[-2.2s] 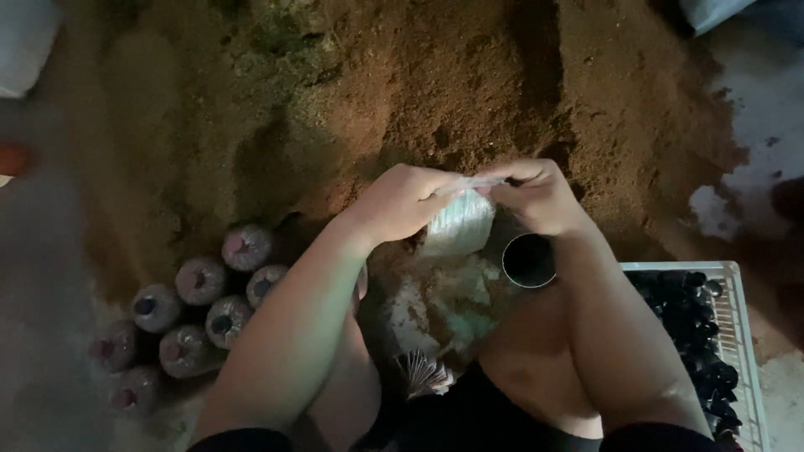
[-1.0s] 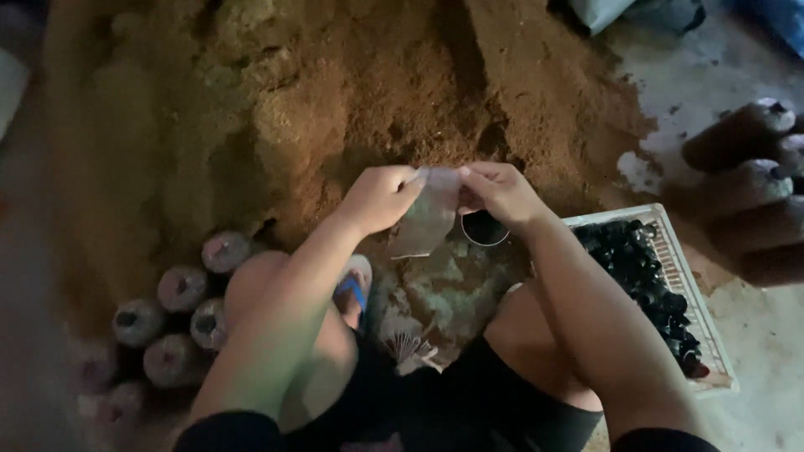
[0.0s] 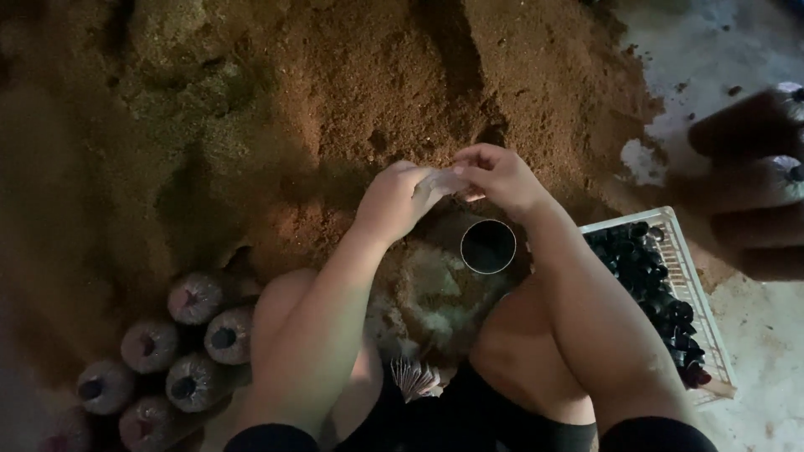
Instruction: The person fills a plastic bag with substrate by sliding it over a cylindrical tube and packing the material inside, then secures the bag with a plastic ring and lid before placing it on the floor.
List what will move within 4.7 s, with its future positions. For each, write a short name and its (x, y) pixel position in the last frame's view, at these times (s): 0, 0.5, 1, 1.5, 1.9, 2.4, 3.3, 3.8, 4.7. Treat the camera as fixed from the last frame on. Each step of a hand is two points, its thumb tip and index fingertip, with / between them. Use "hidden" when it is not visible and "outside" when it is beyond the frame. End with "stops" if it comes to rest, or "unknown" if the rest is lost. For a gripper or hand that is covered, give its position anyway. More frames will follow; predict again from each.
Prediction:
clear plastic bag: (438, 186) (432, 185) (420, 215) (415, 252) (413, 255) (422, 263) (420, 216) (416, 219) (399, 232)
gray cylindrical tube: (486, 246) (486, 246) (486, 246) (486, 246) (486, 246) (486, 246) (474, 247) (467, 256) (441, 279)
left hand: (432, 178)/(436, 169) (427, 179)/(431, 170) (416, 204)/(424, 190) (420, 235)/(399, 202) (386, 270)/(382, 241) (415, 277)/(413, 269) (413, 215)/(425, 214) (422, 212)/(412, 212) (390, 244)/(379, 236)
right hand: (455, 170)/(456, 163) (453, 169)/(448, 157) (440, 192)/(442, 172) (430, 217)/(422, 190) (448, 238)/(433, 213) (443, 241)/(431, 223) (507, 243)/(492, 251) (479, 228)/(468, 239) (458, 259)/(462, 243)

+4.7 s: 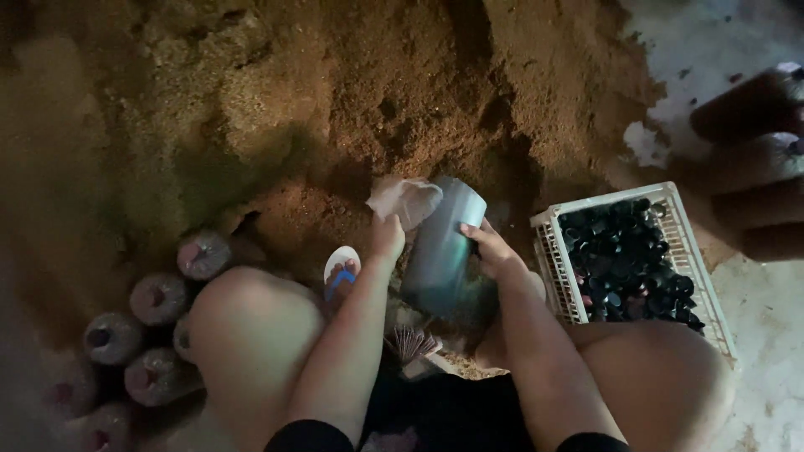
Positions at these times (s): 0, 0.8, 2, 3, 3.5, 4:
clear plastic bag: (402, 200) (338, 183) (353, 145) (408, 45) (403, 28) (405, 34)
gray cylindrical tube: (443, 246) (443, 267) (440, 245) (426, 209) (422, 199) (429, 205)
left hand: (393, 211)/(381, 204) (357, 189)/(362, 190) (445, 213)/(381, 155) (434, 161)/(386, 117) (385, 144)/(370, 118) (397, 152)/(396, 123)
right hand: (460, 225)/(464, 211) (419, 272)/(454, 190) (424, 240)/(461, 172) (428, 187)/(463, 132) (422, 187)/(459, 125) (436, 190)/(470, 132)

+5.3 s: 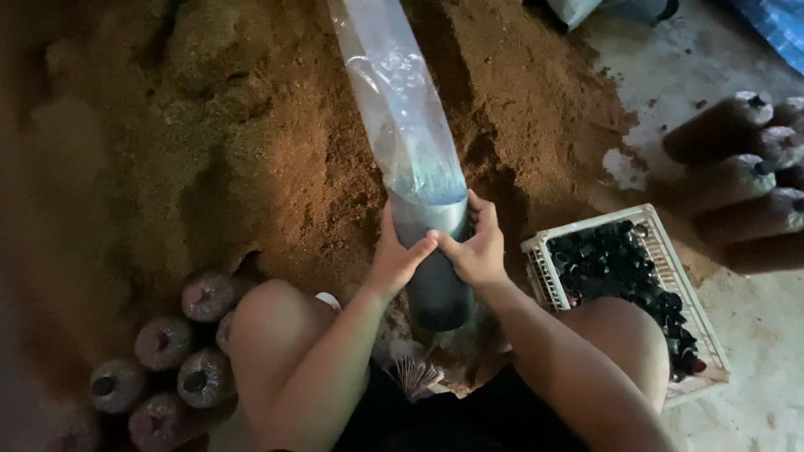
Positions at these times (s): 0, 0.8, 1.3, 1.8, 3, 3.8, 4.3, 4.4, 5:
clear plastic bag: (400, 100) (414, 107) (449, 115) (458, 122) (429, 302) (447, 366) (418, 345) (420, 348) (405, 358)
gray cylindrical tube: (435, 256) (440, 250) (442, 262) (429, 256) (381, 224) (414, 292) (392, 255) (392, 260) (383, 256)
left hand: (449, 221)/(399, 182) (457, 228)/(411, 200) (472, 257)/(418, 209) (454, 259)/(408, 206) (370, 241)/(405, 195) (432, 326)/(412, 339) (412, 288)/(399, 298) (413, 298)/(397, 304) (399, 298)/(386, 306)
right hand: (430, 235)/(471, 191) (435, 226)/(474, 177) (448, 205)/(502, 166) (448, 196)/(491, 167) (392, 276)/(421, 219) (422, 313)/(440, 317) (406, 284)/(415, 283) (401, 284)/(409, 283) (382, 278)/(402, 273)

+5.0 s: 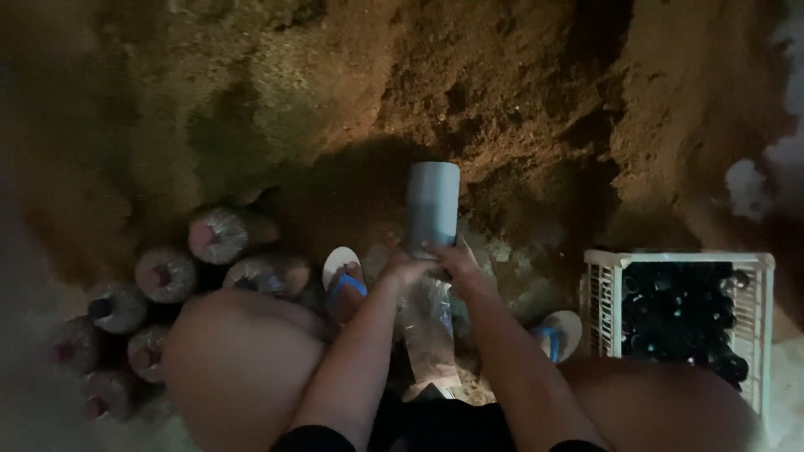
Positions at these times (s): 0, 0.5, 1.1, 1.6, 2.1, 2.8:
clear plastic bag: (428, 324) (432, 312) (478, 321) (481, 337) (448, 340) (435, 323)
gray cylindrical tube: (432, 211) (449, 177) (498, 223) (460, 232) (426, 261) (406, 221)
left hand: (437, 261)/(418, 261) (467, 254)/(416, 205) (513, 311)/(452, 233) (478, 287)/(447, 272) (443, 294)/(422, 301) (418, 253)/(390, 266)
right hand: (427, 239)/(447, 235) (473, 201)/(475, 179) (560, 249)/(516, 219) (474, 268)/(485, 252) (439, 282)/(445, 284) (422, 253)/(430, 247)

